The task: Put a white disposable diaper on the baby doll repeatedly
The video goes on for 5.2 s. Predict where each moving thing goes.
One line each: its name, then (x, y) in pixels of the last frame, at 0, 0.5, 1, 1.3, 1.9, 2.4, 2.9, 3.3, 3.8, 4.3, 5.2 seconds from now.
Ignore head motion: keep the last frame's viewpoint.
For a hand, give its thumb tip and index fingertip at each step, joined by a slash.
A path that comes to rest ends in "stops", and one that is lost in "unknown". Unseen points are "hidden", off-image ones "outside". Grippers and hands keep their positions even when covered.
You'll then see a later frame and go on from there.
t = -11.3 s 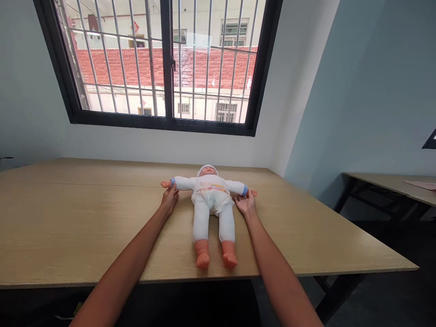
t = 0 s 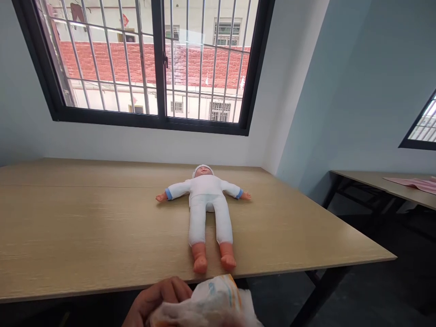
baby doll in white outfit: (206, 193) (206, 193) (205, 193) (203, 193) (202, 189) (202, 182) (203, 184) (204, 183) (204, 183) (204, 183) (208, 191)
white disposable diaper: hidden (232, 287) (227, 282) (264, 238) (269, 223) (276, 225) (237, 230) (201, 234) (203, 234) (203, 234) (204, 217)

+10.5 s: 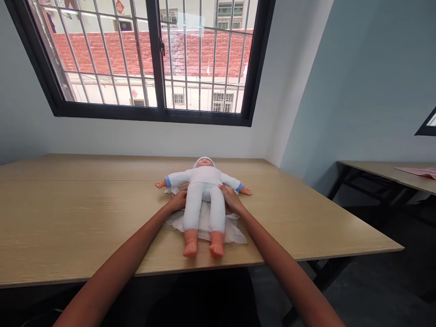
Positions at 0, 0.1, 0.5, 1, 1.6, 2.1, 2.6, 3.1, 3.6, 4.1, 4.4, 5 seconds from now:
white disposable diaper: (205, 221) (205, 221) (205, 221) (205, 221) (207, 216) (208, 182) stops
left hand: (195, 200)/(196, 201) (191, 195)/(192, 198) (203, 213)/(205, 202) (178, 214)/(192, 217) (189, 209)/(194, 216) (197, 174)/(199, 177) (192, 172)/(189, 183) (194, 176)/(193, 181) (185, 177)/(186, 182) (201, 180)/(198, 185) (195, 179)/(191, 186) (186, 178)/(186, 183)
right hand: (220, 183)/(216, 190) (220, 183)/(217, 189) (206, 220)/(205, 202) (236, 226)/(221, 221) (222, 218)/(216, 215) (217, 182)/(215, 184) (232, 173)/(225, 182) (221, 177)/(224, 185) (232, 173)/(232, 181) (218, 179)/(223, 176) (221, 178)/(223, 178) (226, 187)/(228, 185)

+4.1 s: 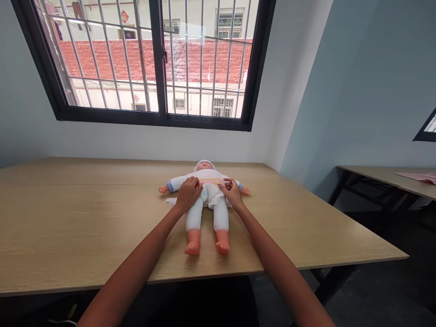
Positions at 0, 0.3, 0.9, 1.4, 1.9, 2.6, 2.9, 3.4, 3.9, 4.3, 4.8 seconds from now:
left hand: (201, 185)/(199, 190) (195, 184)/(192, 191) (187, 183)/(186, 188) (230, 195)/(229, 199) (229, 197)/(228, 200) (229, 195)/(234, 185) (230, 195)/(230, 193) (231, 196)/(233, 183) (231, 196)/(230, 189) (230, 197)/(233, 184) (225, 189)/(226, 190)
right hand: (219, 185)/(223, 181) (222, 183)/(224, 183) (227, 192)/(229, 190) (225, 205)/(230, 203) (231, 191)/(235, 188) (232, 187)/(233, 181) (234, 186)/(235, 181) (232, 185)/(233, 179) (234, 185)/(236, 178) (233, 185)/(235, 178) (231, 190)/(232, 179)

